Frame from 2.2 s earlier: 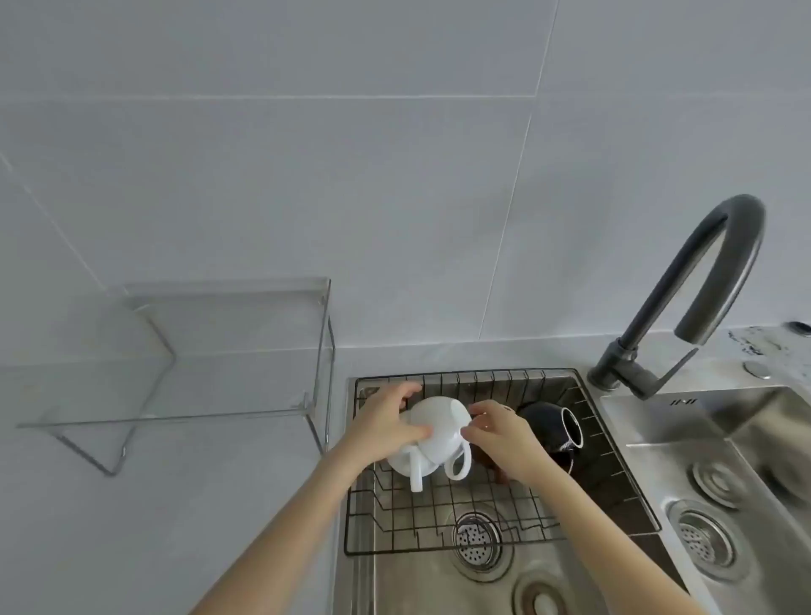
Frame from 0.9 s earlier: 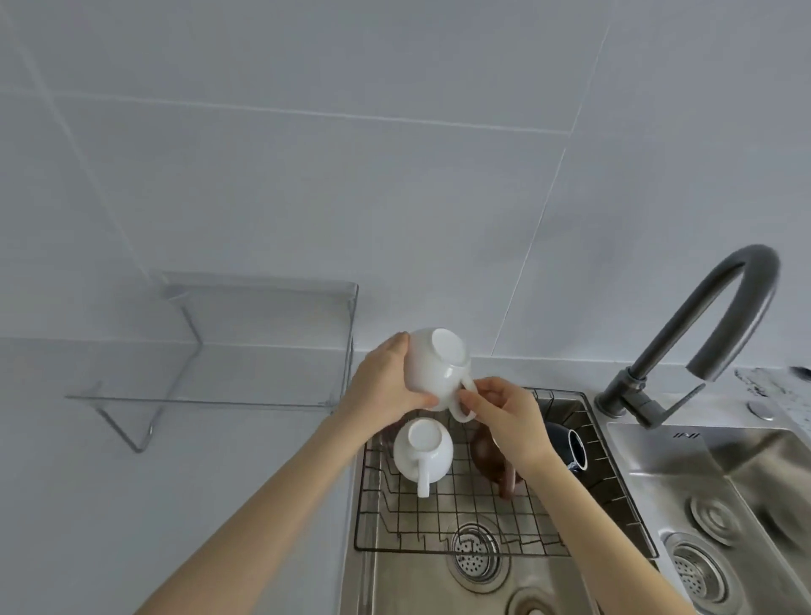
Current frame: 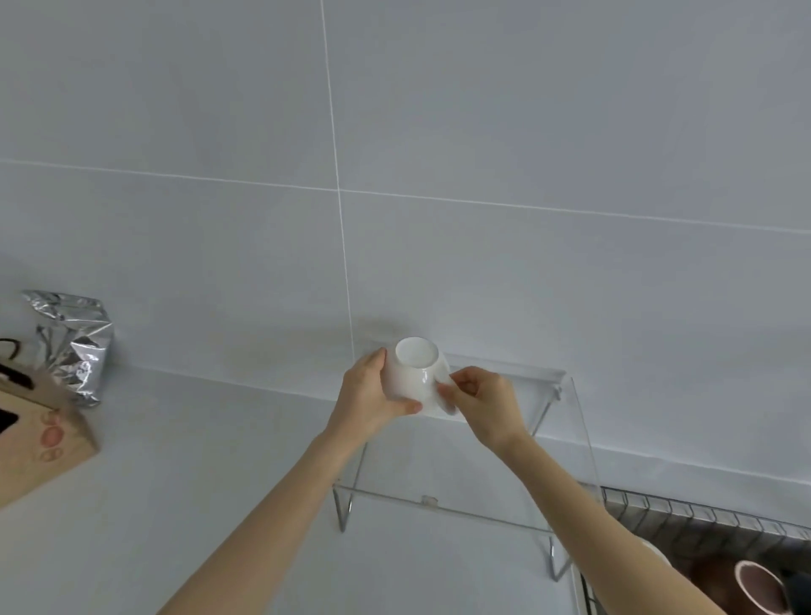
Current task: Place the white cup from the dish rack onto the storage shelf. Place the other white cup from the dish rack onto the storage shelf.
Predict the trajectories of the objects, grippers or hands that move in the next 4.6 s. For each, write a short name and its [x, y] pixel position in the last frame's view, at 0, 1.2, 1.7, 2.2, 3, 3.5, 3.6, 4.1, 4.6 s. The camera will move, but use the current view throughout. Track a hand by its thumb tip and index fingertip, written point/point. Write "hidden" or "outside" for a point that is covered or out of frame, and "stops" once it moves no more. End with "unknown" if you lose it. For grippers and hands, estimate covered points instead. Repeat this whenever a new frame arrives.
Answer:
white cup: [416, 372] [396, 371] stops
white cup: [653, 553] [653, 553] [652, 583] [623, 578] [674, 478] [467, 408] [433, 410] [394, 428] [398, 435]
left hand: [423, 409]/[394, 372] [468, 403]/[455, 352] [693, 597]/[686, 539] [618, 584]/[638, 529] [730, 546]/[694, 434] [491, 478]/[465, 409] [451, 475]/[430, 404] [397, 474]/[378, 422] [396, 452]/[385, 404]
right hand: [437, 381]/[445, 394] [521, 390]/[513, 380] [711, 583]/[702, 574] [649, 612]/outside [744, 543]/[732, 551] [495, 477]/[506, 507] [450, 470]/[462, 500] [399, 466]/[406, 484] [429, 463]/[442, 433]

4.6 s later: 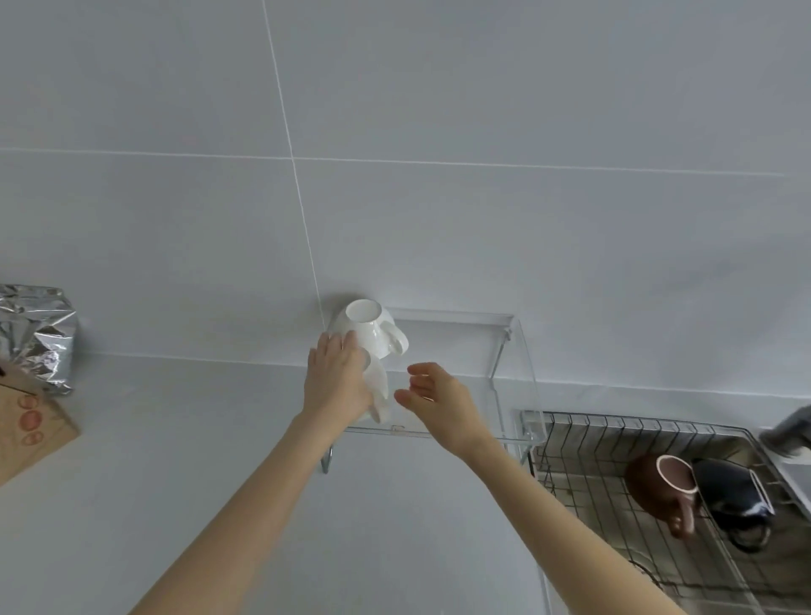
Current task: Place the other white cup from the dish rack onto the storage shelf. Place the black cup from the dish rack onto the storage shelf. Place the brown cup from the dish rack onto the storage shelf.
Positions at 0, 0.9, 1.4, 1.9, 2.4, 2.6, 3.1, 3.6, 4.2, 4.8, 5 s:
white cup: [371, 384] hidden hidden [342, 387] stops
black cup: [734, 497] [726, 493] [719, 499] [698, 399] [504, 335] [485, 334] [479, 342] [487, 338] [476, 338] stops
left hand: [367, 389]/[355, 351] [730, 496]/[712, 452] [743, 509]/[722, 455] [729, 421]/[712, 377] [522, 355]/[498, 326] [495, 351]/[477, 327] [486, 359]/[470, 333] [513, 346]/[486, 302] [671, 482]/[659, 433] [670, 513]/[657, 450] [675, 514]/[660, 449]
right hand: [395, 392]/[406, 369] [778, 521]/[781, 518] [760, 534]/[755, 530] [749, 439]/[746, 431] [549, 356]/[545, 358] [525, 347]/[525, 350] [512, 348]/[509, 346] [530, 347]/[535, 324] [716, 497]/[719, 492] [676, 516]/[686, 519] [680, 516]/[688, 519]

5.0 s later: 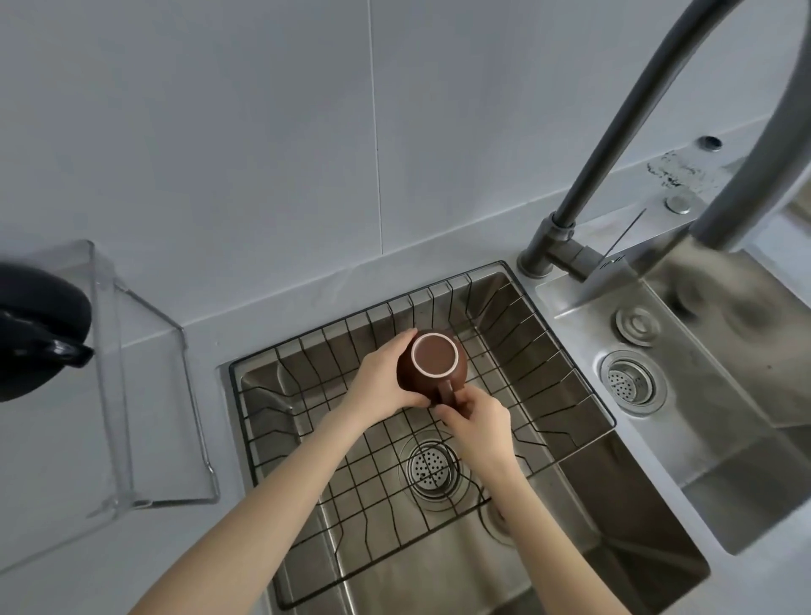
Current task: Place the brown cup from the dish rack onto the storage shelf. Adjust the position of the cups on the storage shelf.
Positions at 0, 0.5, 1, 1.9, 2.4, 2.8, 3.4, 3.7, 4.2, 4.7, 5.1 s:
black cup: [35, 331] [35, 331] [35, 331] [35, 331] [35, 331] [35, 331] [35, 331] [11, 321] outside outside outside
brown cup: [433, 364] [353, 305] outside outside outside outside outside stops
left hand: [433, 407]/[415, 329] [369, 377]/[316, 259] outside outside outside outside outside outside outside outside outside
right hand: [438, 408]/[444, 408] [383, 373]/[385, 359] outside outside [0, 530]/outside [64, 453]/[29, 418] outside outside/[14, 353] [49, 312]/[17, 304] [61, 304]/[27, 292] outside

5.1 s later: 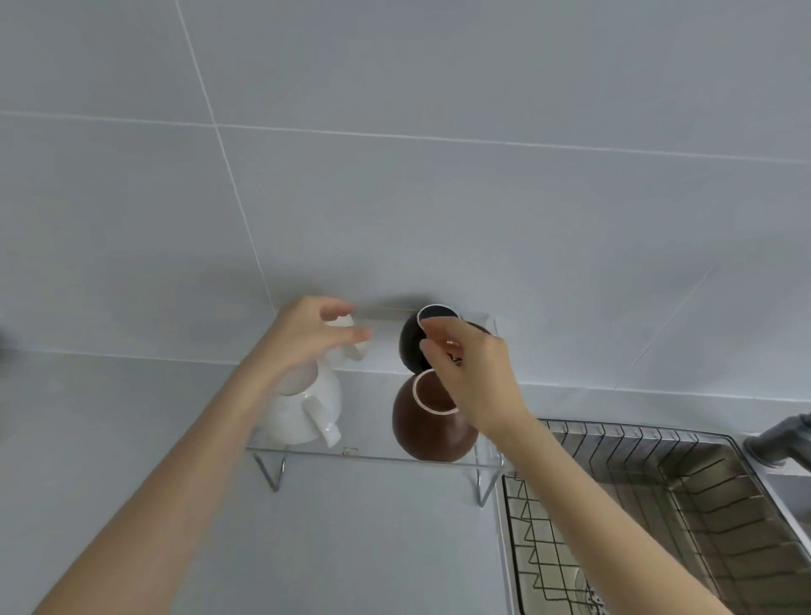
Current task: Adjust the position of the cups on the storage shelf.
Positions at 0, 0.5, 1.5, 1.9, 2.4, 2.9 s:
white cup: [340, 342] [340, 342] [340, 342] [314, 328] stops
left hand: [372, 333]/[359, 305] [284, 427]/[301, 356] [305, 423]/[282, 389] [299, 356]/[305, 299] [316, 357]/[311, 322] [310, 354]/[305, 321]
right hand: [426, 344]/[419, 331] [321, 427]/[327, 424] [362, 399]/[348, 390] [351, 346]/[364, 329] [376, 342]/[367, 341] [370, 338]/[366, 338]

